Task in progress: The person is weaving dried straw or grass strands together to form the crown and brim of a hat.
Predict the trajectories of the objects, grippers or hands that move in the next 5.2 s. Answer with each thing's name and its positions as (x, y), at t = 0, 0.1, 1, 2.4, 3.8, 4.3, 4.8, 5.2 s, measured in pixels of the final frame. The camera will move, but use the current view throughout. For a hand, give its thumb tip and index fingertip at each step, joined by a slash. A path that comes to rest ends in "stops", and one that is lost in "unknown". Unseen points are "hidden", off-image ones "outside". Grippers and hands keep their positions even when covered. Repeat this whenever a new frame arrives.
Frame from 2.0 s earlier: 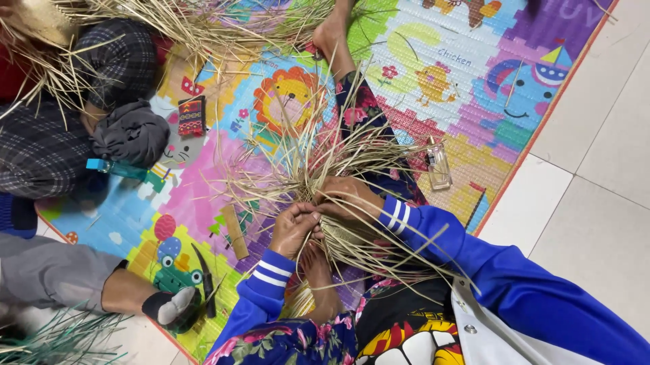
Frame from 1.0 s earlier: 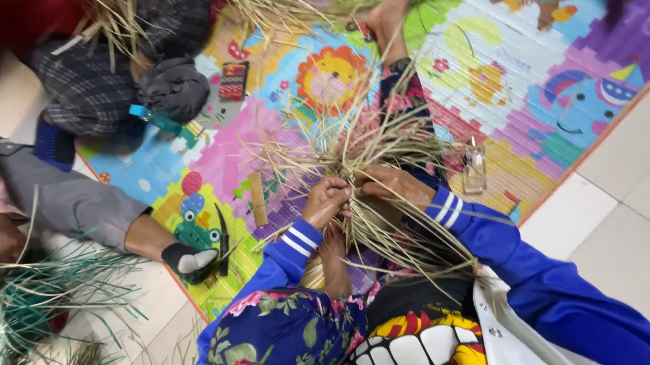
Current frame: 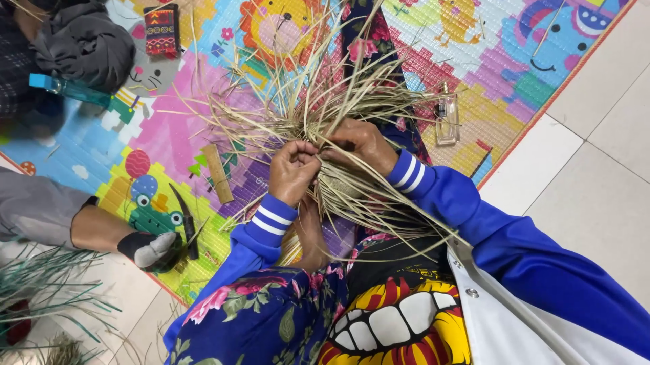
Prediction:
left hand: (315, 162)/(313, 151) (315, 164)/(314, 151) (319, 157)/(309, 149) (319, 156)/(310, 149) (312, 147)/(305, 148) (318, 156)/(308, 153) stops
right hand: (327, 152)/(323, 144) (324, 154)/(322, 146) (323, 140)/(318, 136) (349, 166)/(343, 156) (287, 233)/(273, 235) (277, 267)/(281, 262) (336, 155)/(328, 147) (319, 159)/(315, 150)

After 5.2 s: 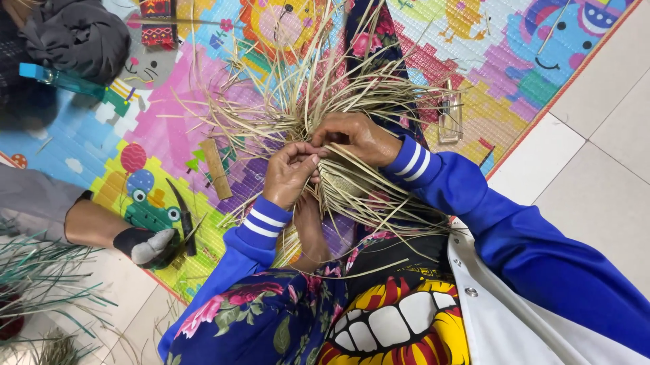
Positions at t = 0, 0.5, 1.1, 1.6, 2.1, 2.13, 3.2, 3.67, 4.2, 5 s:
right hand: (319, 155)/(315, 146) (324, 158)/(321, 154) (325, 153)/(320, 152) (326, 156)/(324, 159) (318, 141)/(318, 139) (320, 143)/(320, 141) (328, 152)/(324, 151) (333, 158)/(326, 155) (344, 105)/(342, 94) (324, 182)/(330, 182)

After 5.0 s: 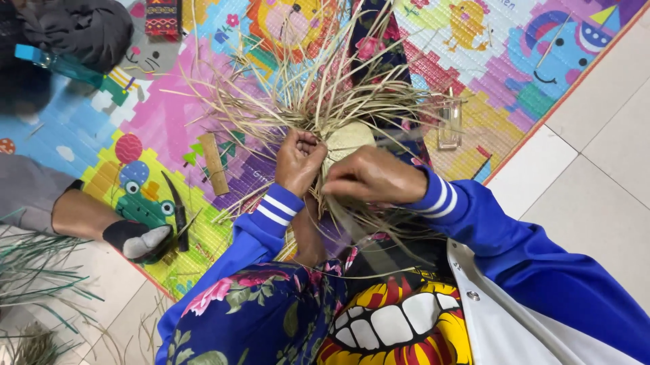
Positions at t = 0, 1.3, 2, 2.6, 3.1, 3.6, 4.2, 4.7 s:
left hand: (322, 144)/(313, 139) (319, 142)/(315, 139) (314, 146)/(308, 144) (318, 151)/(312, 145) (316, 150)/(313, 143) (317, 148)/(308, 144) (321, 152)/(309, 147) (319, 158)/(317, 149)
right hand: (328, 178)/(333, 178) (318, 161)/(321, 158) (395, 129)/(363, 141) (327, 148)/(323, 141) (333, 156)/(328, 153) (331, 151)/(325, 150) (324, 134)/(314, 131) (326, 147)/(324, 141)

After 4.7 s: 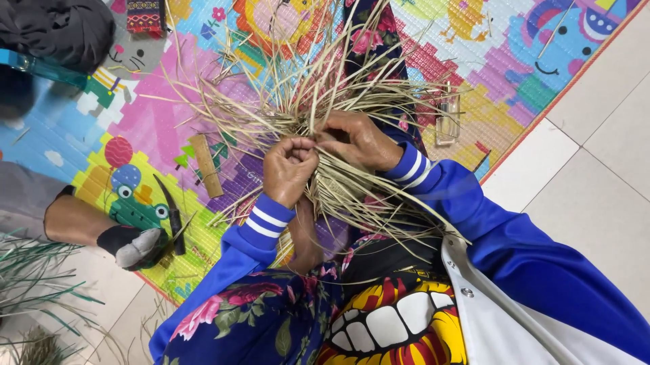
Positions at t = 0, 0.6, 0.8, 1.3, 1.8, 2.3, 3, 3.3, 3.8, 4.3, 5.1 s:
left hand: (314, 155)/(312, 145) (317, 147)/(307, 142) (319, 147)/(304, 139) (320, 151)/(304, 141) (320, 150)/(308, 141) (318, 151)/(306, 140) (319, 154)/(308, 142) (319, 155)/(308, 142) (323, 158)/(310, 148) (328, 161)/(316, 158) (329, 160)/(316, 150)
right hand: (320, 145)/(318, 138) (335, 157)/(333, 159) (443, 173)/(426, 193) (319, 142)/(317, 134) (323, 131)/(322, 128) (321, 143)/(310, 134) (312, 145)/(320, 143) (315, 144)/(322, 142) (336, 149)/(333, 142) (330, 142)/(328, 140) (340, 153)/(334, 148)

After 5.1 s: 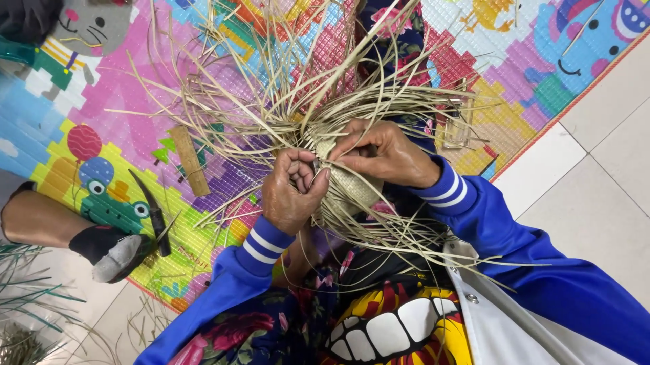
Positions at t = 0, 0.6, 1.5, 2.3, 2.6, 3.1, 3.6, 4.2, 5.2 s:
left hand: (325, 169)/(310, 157) (324, 171)/(309, 157) (319, 165)/(316, 157) (311, 164)/(308, 160) (319, 169)/(310, 164) (312, 165)/(309, 155) (311, 167)/(312, 160) (310, 159)/(306, 152) (308, 152)/(303, 149)
right hand: (338, 165)/(331, 159) (325, 173)/(325, 165) (317, 159)/(314, 154) (248, 303)/(238, 296) (278, 296)/(255, 296) (333, 167)/(324, 158) (326, 171)/(324, 168) (328, 167)/(325, 166) (312, 166)/(319, 167)

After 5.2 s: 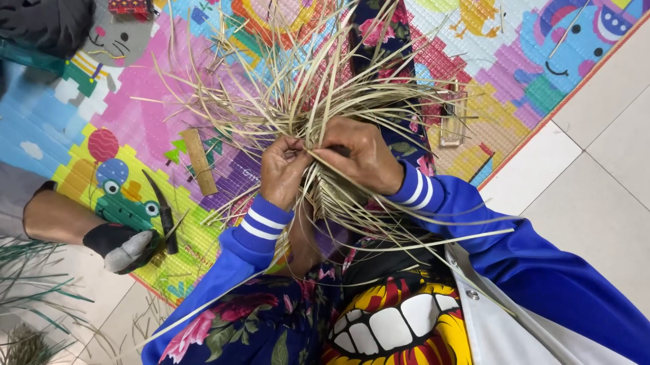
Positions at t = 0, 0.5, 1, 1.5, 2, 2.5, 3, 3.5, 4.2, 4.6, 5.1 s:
partly woven straw hat: (332, 158) (337, 156) (339, 156) (338, 157) (337, 155) (336, 162) (336, 173) (348, 179) (363, 161) (371, 163) (375, 172)
left hand: (311, 147)/(307, 145) (311, 151)/(304, 148) (312, 152)/(307, 145) (310, 152)/(307, 147) (312, 154)/(309, 144) (317, 168)/(304, 142) (213, 266)/(204, 260) outside (336, 213)/(315, 157) (345, 246)/(321, 223) (345, 197)/(384, 164)
right hand: (314, 154)/(320, 156) (272, 252)/(268, 246) (315, 147)/(309, 138) (362, 130)/(363, 124) (544, 60)/(564, 49) (329, 173)/(317, 138) (332, 178)/(320, 143) (342, 183)/(337, 154) (355, 160)/(349, 131) (401, 158)/(396, 142) (414, 259)/(401, 245)

